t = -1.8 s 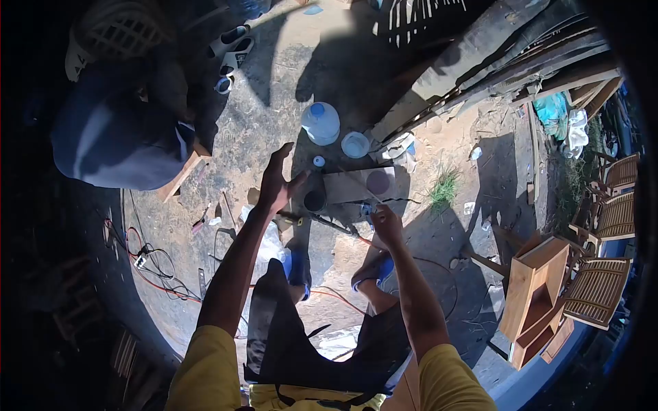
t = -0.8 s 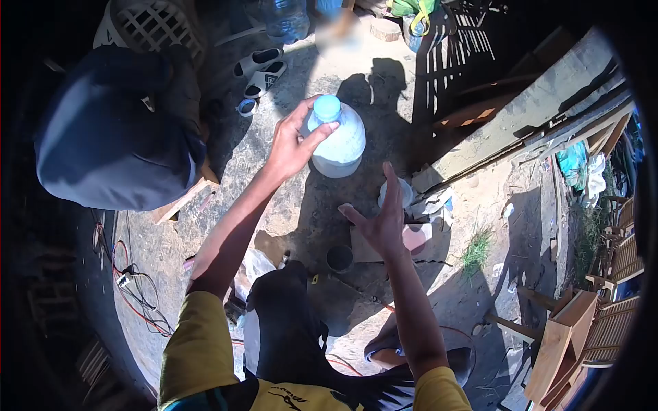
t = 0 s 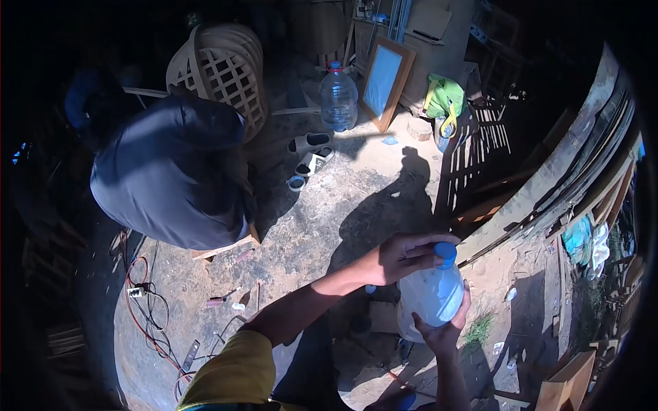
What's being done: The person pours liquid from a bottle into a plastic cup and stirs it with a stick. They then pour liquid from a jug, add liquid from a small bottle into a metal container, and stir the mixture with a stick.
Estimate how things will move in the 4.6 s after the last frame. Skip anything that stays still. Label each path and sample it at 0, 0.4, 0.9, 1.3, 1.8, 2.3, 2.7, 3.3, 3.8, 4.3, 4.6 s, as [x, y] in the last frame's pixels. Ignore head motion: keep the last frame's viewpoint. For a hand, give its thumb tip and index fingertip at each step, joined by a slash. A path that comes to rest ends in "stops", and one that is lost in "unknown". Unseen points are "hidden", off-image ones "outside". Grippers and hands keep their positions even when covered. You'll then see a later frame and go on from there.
translucent plastic bottle: [432, 295] [453, 310] [469, 332] [483, 345] [477, 345] [464, 330] [462, 323] [463, 322] [463, 316] [462, 308] [459, 305]
small blue bottle cap: [444, 253] [464, 270] [425, 296] [406, 307] [389, 315] stops
clear plastic cup: [415, 276] [415, 276] [415, 276] [415, 276] [415, 276] [419, 278] [432, 287] [434, 296] [433, 297] [429, 294] [428, 290]
left hand: [438, 265]/[455, 241] [462, 281]/[471, 257] [362, 264]/[362, 258] [379, 316]/[385, 307] [396, 312]/[395, 291] [414, 291]/[422, 264] [426, 301]/[437, 271] [429, 311]/[441, 279] [427, 312]/[441, 282] [422, 310]/[437, 278] [421, 308]/[434, 275]
right hand: [413, 317]/[463, 282] [433, 331]/[480, 309] [449, 348]/[492, 326] [466, 359]/[508, 340] [464, 361]/[502, 340] [456, 349]/[483, 324] [461, 345]/[481, 314] [472, 346]/[481, 311] [473, 342]/[475, 304] [472, 338]/[473, 298] [469, 335]/[473, 297]

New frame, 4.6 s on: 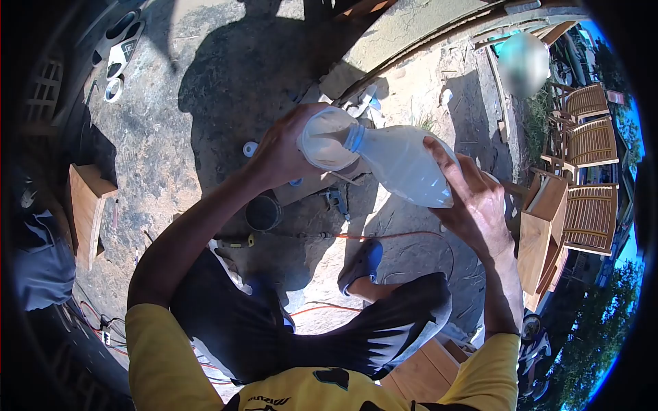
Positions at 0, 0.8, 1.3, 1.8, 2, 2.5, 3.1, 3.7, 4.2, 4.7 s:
translucent plastic bottle: [407, 165] [397, 164] [392, 163] [365, 138] [304, 111] [264, 100] [276, 147] stops
clear plastic cup: [329, 139] [326, 134] [324, 132] [270, 78] [187, 70] [114, 142] [139, 120] [200, 125] [254, 128] [219, 117]
thin wooden stick: [343, 178] [343, 178] [343, 178] [343, 178] [343, 178] [322, 167] [307, 160] [411, 122] [252, 134] [232, 128]
left hand: [331, 171]/[331, 108] [329, 162]/[327, 102] [327, 164]/[325, 100] [282, 113]/[264, 46] [209, 97]/[182, 46] [137, 147]/[99, 122] [162, 128]/[132, 102] [231, 169]/[186, 92] [289, 179]/[257, 93] [262, 153]/[218, 81]
right hand: [434, 200]/[428, 141] [430, 198]/[426, 136] [423, 193]/[421, 136] [369, 169]/[406, 98] [311, 139]/[349, 78] [264, 118]/[299, 78] [328, 172]/[333, 164] [504, 224]/[505, 203] [267, 139]/[271, 121] [229, 116]/[225, 96]

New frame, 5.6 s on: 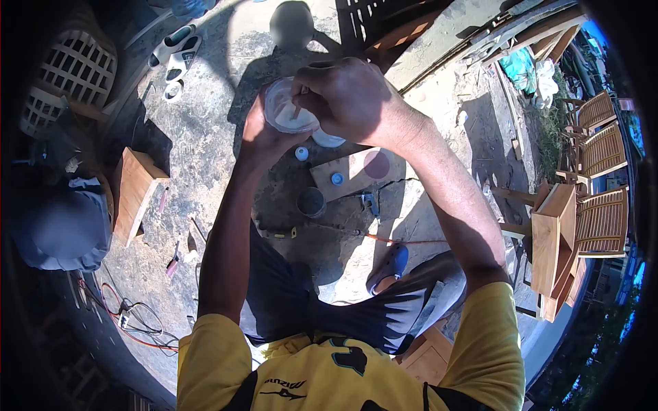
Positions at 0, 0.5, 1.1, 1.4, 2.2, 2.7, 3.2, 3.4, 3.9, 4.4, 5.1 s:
translucent plastic bottle: [327, 139] [327, 139] [327, 139] [327, 139] [327, 139] [327, 139] [327, 139] [327, 139] [325, 98] [329, 113] [331, 113]
small blue bottle cap: [337, 179] [337, 179] [337, 179] [337, 179] [337, 179] [337, 179] [337, 179] [337, 179] [337, 179] [337, 179] [335, 144]
clear plastic cup: [291, 106] [299, 111] [301, 112] [302, 110] [299, 105] [284, 105] [253, 103] [252, 100] [209, 117] [220, 114] [239, 107]
thin wooden stick: [298, 106] [302, 114] [312, 114] [306, 102] [326, 98] [381, 131] [355, 168] [344, 168] stops
left hand: [316, 130]/[292, 84] [317, 136]/[297, 85] [318, 137]/[299, 87] [318, 134]/[300, 86] [316, 129]/[296, 85] [306, 122]/[280, 84] [278, 115]/[246, 86] [267, 119]/[240, 87] [221, 129]/[206, 93] [247, 127]/[212, 100] [266, 123]/[228, 90]
right hand: [313, 96]/[312, 86] [321, 109]/[319, 91] [323, 108]/[326, 95] [325, 105]/[326, 93] [351, 101]/[352, 94] [424, 156]/[418, 152] [377, 176]/[383, 167] [334, 136]/[363, 98] [328, 89]/[346, 70] [326, 120]/[350, 91] [338, 156]/[335, 140]

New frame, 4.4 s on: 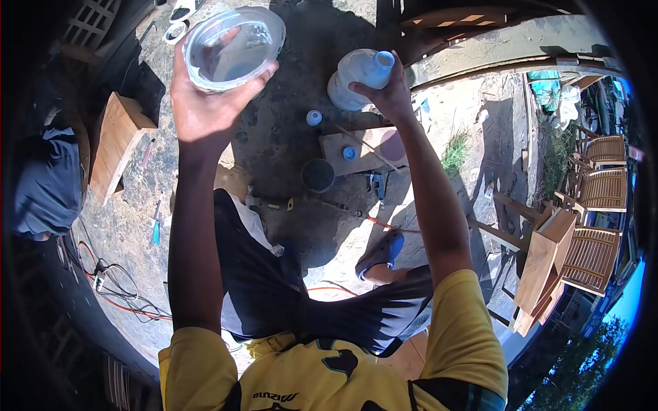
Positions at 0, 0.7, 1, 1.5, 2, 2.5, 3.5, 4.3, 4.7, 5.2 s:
small blue bottle cap: [349, 153] [369, 120] [390, 56] [383, 53] [388, 60] stops
clear plastic cup: [233, 50] [264, 45] [261, 47] [225, 77] hidden hidden hidden hidden hidden hidden
left hand: [270, 74]/[225, 30] [299, 74]/[254, 20] [284, 61]/[245, 28] [297, 106]/[205, 43] unknown
right hand: [356, 87]/[391, 61] [366, 132]/[367, 112] [387, 64]/[396, 57] [378, 64]/[381, 55] [420, 90]/[438, 61] [585, 300]/[583, 286] unknown

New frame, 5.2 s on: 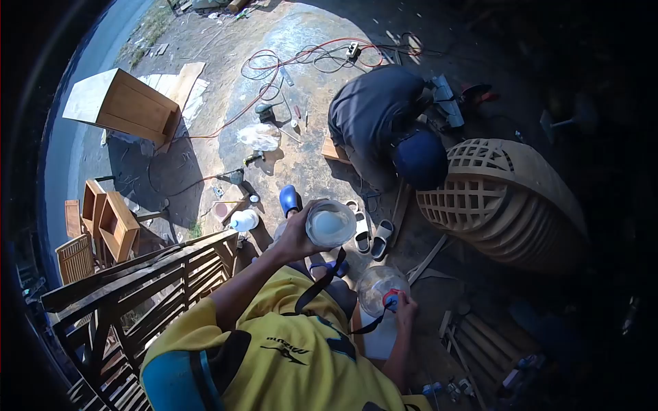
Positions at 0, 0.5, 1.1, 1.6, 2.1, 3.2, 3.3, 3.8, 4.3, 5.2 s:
clear plastic cup: [330, 224] [189, 118] [147, 48] outside outside [171, 82] [163, 96] [160, 141] [164, 100] [222, 89]
large clear jug with red handle: [382, 291] [331, 191] [276, 64] [284, 49] [250, 43] [149, 147] [145, 158] [155, 200] [172, 179] [226, 133]
wide blue jug cap: [392, 302] [343, 209] [276, 49] [271, 39] hidden [137, 141] [132, 156] [137, 192] [152, 174] [221, 137]
left hand: [335, 249]/[330, 204] [199, 125]/[186, 107] [160, 44]/[145, 43] outside outside [165, 86]/[176, 83] [158, 99]/[167, 99] [153, 145]/[165, 143] [159, 110]/[169, 96] [217, 96]/[228, 84]
right hand: [400, 292]/[399, 295] [334, 187]/[342, 203] [266, 20]/[265, 30] [267, 8]/[264, 15] outside/[226, 3] [124, 139]/[124, 140] [120, 154]/[120, 154] [129, 188]/[125, 189] [140, 165]/[140, 169] [215, 117]/[214, 124]

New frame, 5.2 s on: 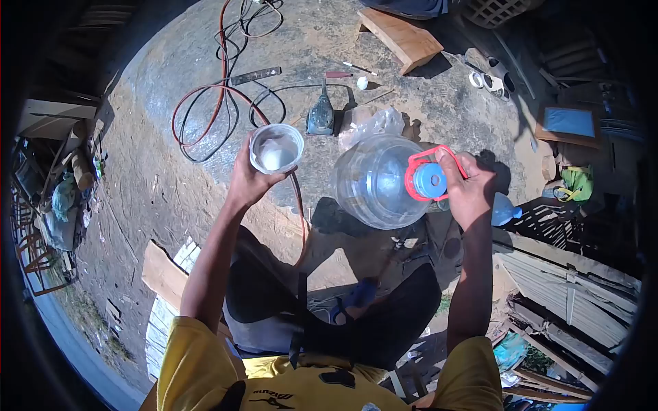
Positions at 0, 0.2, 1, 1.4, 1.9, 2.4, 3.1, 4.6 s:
clear plastic cup: [277, 149] [293, 147] [305, 151] [310, 150] [309, 150] [306, 152] [280, 135] [224, 156]
large clear jug with red handle: [388, 182] [394, 169] [395, 166] [395, 166] [395, 166] [395, 166] [395, 166] [302, 167]
wide blue jug cap: [430, 181] [444, 166] [438, 150] [438, 153] [456, 232] hidden hidden hidden
left hand: [291, 172]/[270, 130] [297, 169]/[295, 132] [299, 169]/[311, 144] [299, 165]/[315, 142] [307, 170]/[313, 144] [313, 173]/[311, 144] [290, 160]/[284, 123] [228, 174]/[220, 140]
right hand: [442, 152]/[443, 169] [458, 141]/[459, 157] [424, 153]/[437, 139] [432, 165]/[439, 132] [452, 229]/[465, 228] [445, 234]/[446, 223] [422, 175]/[445, 161] [256, 161]/[259, 133]

